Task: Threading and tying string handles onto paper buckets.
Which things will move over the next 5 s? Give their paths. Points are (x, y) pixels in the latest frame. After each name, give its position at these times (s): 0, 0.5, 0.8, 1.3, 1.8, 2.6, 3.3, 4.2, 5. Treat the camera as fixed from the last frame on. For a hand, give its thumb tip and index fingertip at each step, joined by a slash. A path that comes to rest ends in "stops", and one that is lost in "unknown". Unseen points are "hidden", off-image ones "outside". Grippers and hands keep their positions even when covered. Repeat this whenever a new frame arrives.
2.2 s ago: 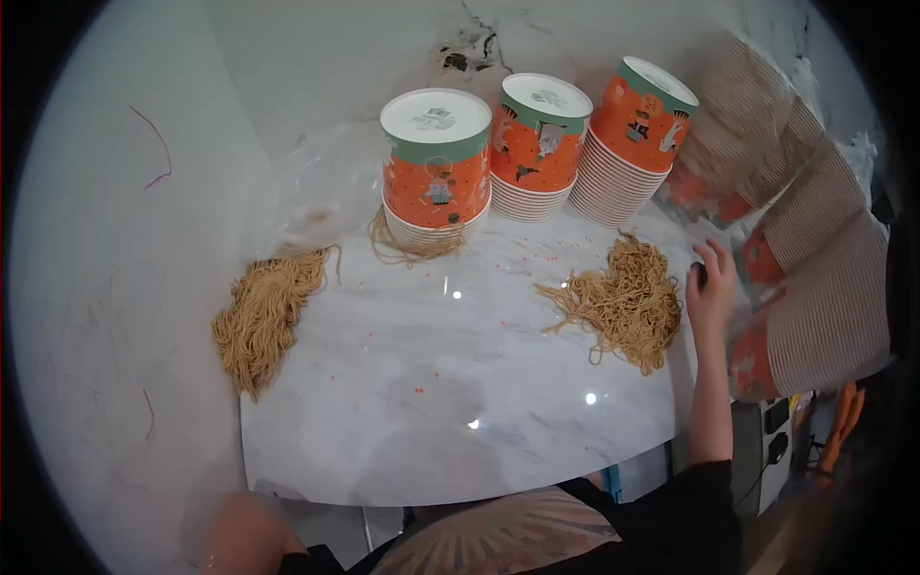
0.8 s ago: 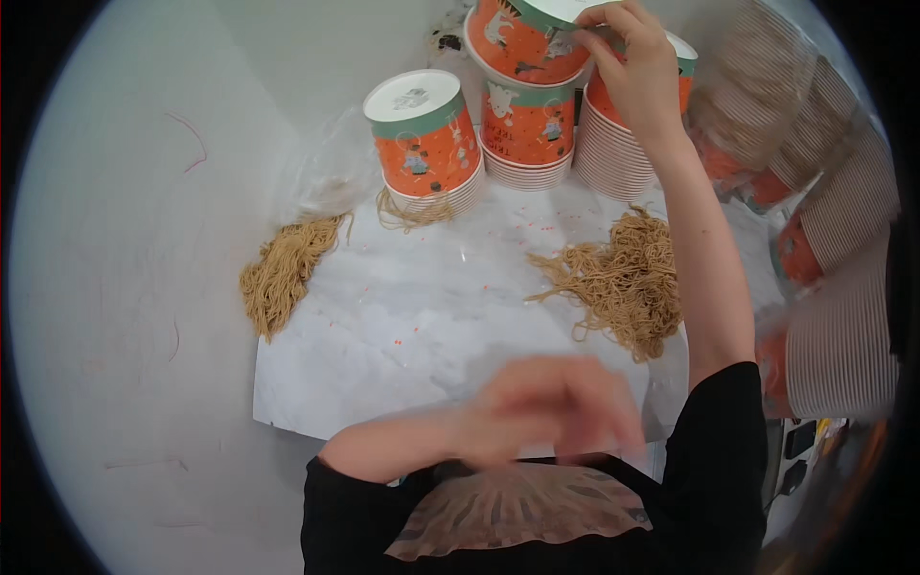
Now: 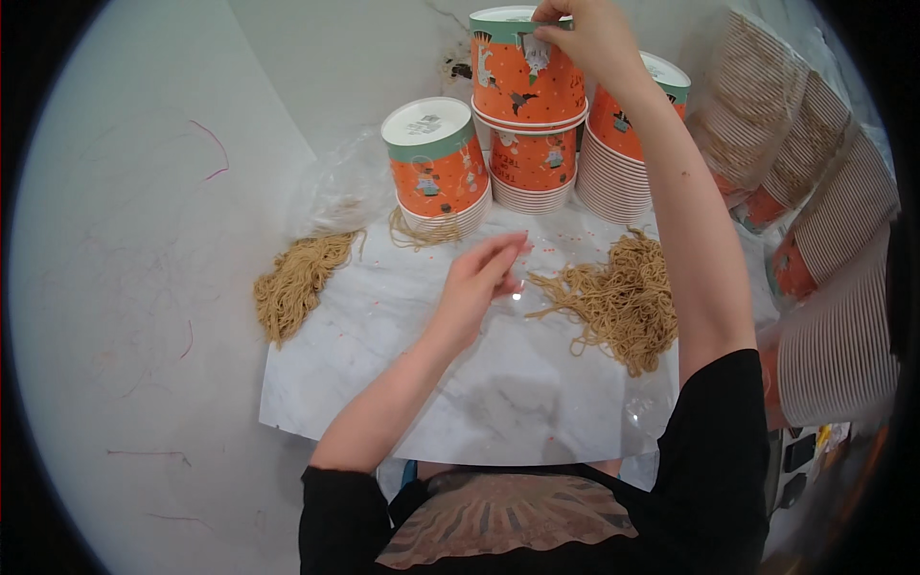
orange and green paper bucket: (528, 66) (533, 68) outside (519, 87) (478, 258) (463, 251) stops
orange and green paper bucket: (528, 126) (529, 133) (522, 102) (557, 154) (532, 133) stops
piece of tan string: hidden hidden hidden hidden hidden (559, 308) (531, 366) (587, 310) (501, 296)
left hand: (507, 244)/(519, 237) (520, 138)/(526, 145) (512, 149)/(519, 154) (514, 164)/(517, 159) (452, 320)/(434, 281) (479, 349)/(405, 320) (524, 377)/(527, 362) (466, 347)/(475, 337) (467, 314)/(457, 284)
right hand: (543, 34)/(546, 25) (543, 35)/(546, 22) outside (655, 78)/(650, 64) (543, 262)/(544, 253) (574, 308)/(577, 301) (538, 372)/(545, 364) (732, 220)/(740, 223) (504, 314)/(501, 294)

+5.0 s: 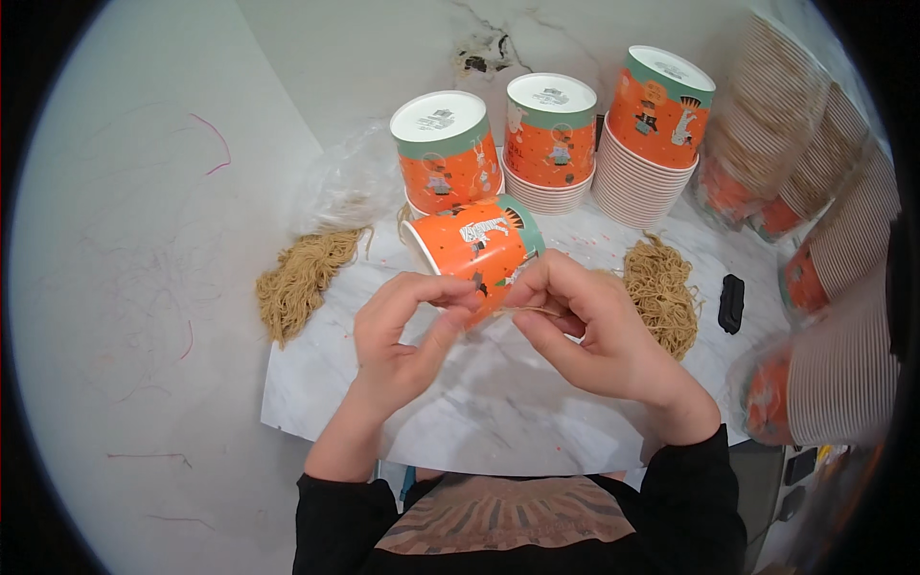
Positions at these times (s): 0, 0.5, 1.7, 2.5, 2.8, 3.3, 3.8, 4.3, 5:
orange and green paper bucket: (474, 252) (474, 252) (462, 252) (462, 256) (460, 258) (462, 262) (467, 289) (512, 268) (552, 295)
piece of tan string: (517, 308) (495, 328) (493, 281) (480, 289) (482, 296) (490, 296) (488, 285) (482, 313) (599, 315)
left hand: (480, 324)/(471, 293) (485, 335)/(481, 317) (456, 307)/(458, 271) (462, 310)/(470, 284) (469, 309)/(473, 293) (462, 306)/(465, 302) (450, 330)/(446, 324) (463, 310)/(467, 298) (574, 286)/(535, 293)
right hand: (521, 327)/(519, 306) (503, 339)/(498, 321) (489, 286)/(492, 273) (495, 300)/(492, 284) (492, 304)/(490, 288) (522, 291)/(517, 282) (505, 286)/(493, 262) (500, 332)/(494, 310) (482, 360)/(494, 349)

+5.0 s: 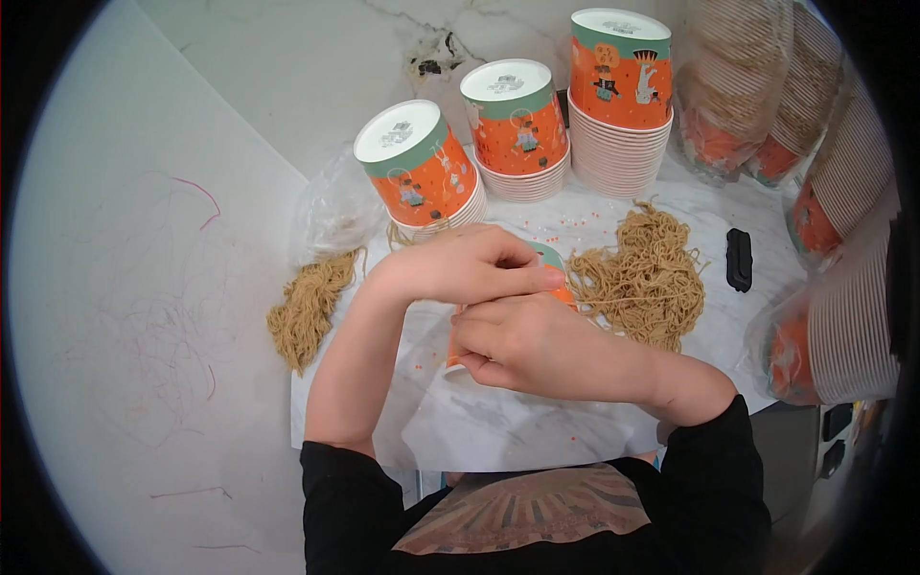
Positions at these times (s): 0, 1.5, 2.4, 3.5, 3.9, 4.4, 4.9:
orange and green paper bucket: (525, 290) (523, 262) (499, 332) (463, 334) (466, 334) (468, 340) (462, 344)
piece of tan string: (582, 300) (504, 308) (518, 354) (487, 334) (479, 318) (474, 294) (495, 295)
left hand: (550, 275)/(517, 288) (504, 324)/(501, 251) (494, 376)/(492, 365) (467, 374)/(454, 358) (463, 335)/(453, 322) (487, 297)/(483, 286) (490, 297)/(500, 299)
right hand: (469, 364)/(479, 351) (530, 324)/(524, 308) (530, 343)/(532, 340) (505, 318)/(506, 311) (504, 295)/(502, 286) (508, 287)/(504, 274) (516, 294)/(508, 279)

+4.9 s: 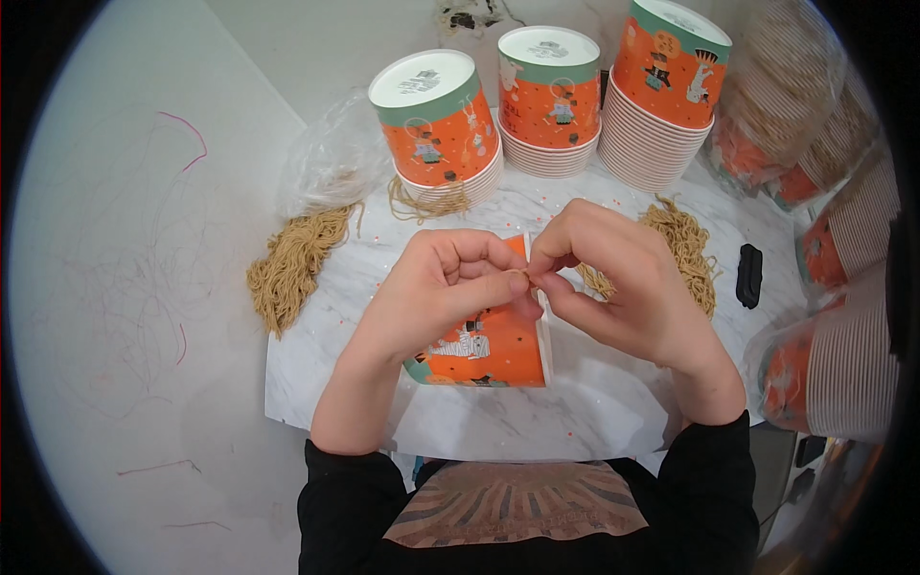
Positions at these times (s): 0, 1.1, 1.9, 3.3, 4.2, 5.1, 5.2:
orange and green paper bucket: (483, 331) (484, 320) (472, 319) (482, 312) (492, 307) (525, 311) (524, 311)
piece of tan string: (528, 277) (523, 244) (521, 267) (480, 252) (506, 251) (511, 254) (512, 256)
left hand: (521, 279)/(528, 282) (507, 245)/(524, 255) (510, 261)/(509, 265) (490, 258)/(492, 245) (490, 251)/(487, 237) (500, 260)/(497, 246) (502, 259)/(498, 245)
right hand: (552, 281)/(550, 263) (513, 281)/(528, 256) (543, 281)/(537, 265) (523, 273)/(519, 257) (525, 262)/(527, 244) (532, 247)/(526, 238) (531, 250)/(528, 239)

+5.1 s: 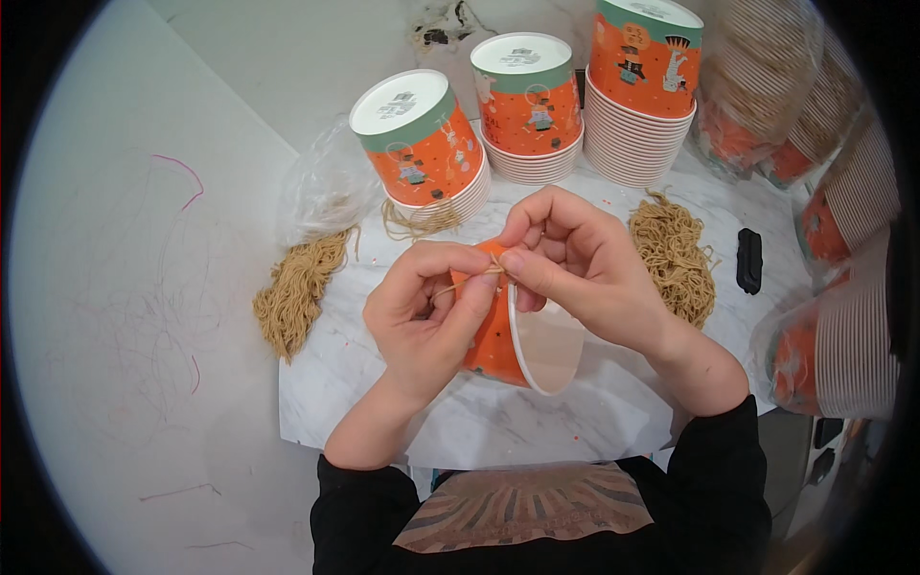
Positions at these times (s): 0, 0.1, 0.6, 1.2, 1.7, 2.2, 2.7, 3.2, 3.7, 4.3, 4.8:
orange and green paper bucket: (510, 323) (509, 323) (505, 319) (493, 307) (489, 322) (481, 315) (483, 315) (484, 319) (484, 327) (481, 335) (475, 325)
piece of tan string: (492, 269) (493, 270) (491, 267) (502, 258) (499, 267) (496, 272) (503, 286) (505, 289) (500, 289) (496, 307) (475, 308)
left hand: (484, 275)/(478, 262) (486, 274)/(478, 261) (486, 272)/(476, 258) (479, 271)/(481, 265) (486, 264)/(485, 261) (475, 271)/(472, 266) (479, 291)/(472, 289) (483, 295)/(475, 290) (491, 290)/(488, 286) (476, 299)/(447, 252) (432, 291)/(388, 263)
right hand: (510, 261)/(505, 253) (510, 263)/(507, 253) (510, 269)/(505, 257) (514, 251)/(504, 256) (506, 274)/(509, 250) (520, 272)/(525, 262) (534, 281)/(547, 268) (543, 285)/(548, 270) (521, 294)/(524, 281) (526, 310)/(537, 297) (525, 331)/(537, 317)

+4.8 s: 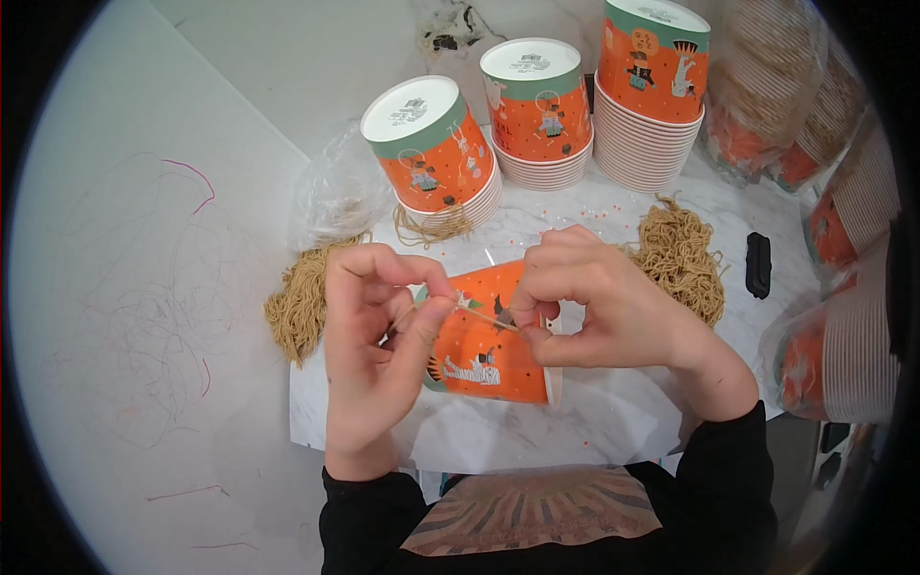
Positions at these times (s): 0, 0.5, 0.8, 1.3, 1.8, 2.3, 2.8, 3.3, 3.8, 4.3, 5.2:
orange and green paper bucket: (486, 333) (482, 339) (486, 342) (498, 352) (508, 368) (472, 357) (475, 329) (485, 321) stops
piece of tan string: (486, 316) (477, 313) (481, 307) (538, 310) (523, 307) (558, 233) (570, 214) (545, 298) (525, 344) (520, 318) (565, 293)
left hand: (443, 300)/(399, 272) (415, 292)/(365, 277) (416, 289)/(369, 273) (462, 293)/(470, 277) (515, 349)/(500, 300) (462, 318)/(466, 291) (422, 273)/(422, 264) (517, 320)/(522, 258) (499, 331)/(515, 306) (481, 323)/(465, 302) (510, 401)/(517, 352)
right hand: (535, 339)/(547, 325) (541, 336)/(554, 321) (546, 333)/(561, 315) (526, 287)/(530, 292) (517, 258)/(505, 284) (677, 125)/(673, 134) (750, 119)/(748, 140) (583, 300)/(596, 308) (542, 324)/(531, 301) (540, 331)/(542, 319) (563, 306)/(560, 297)

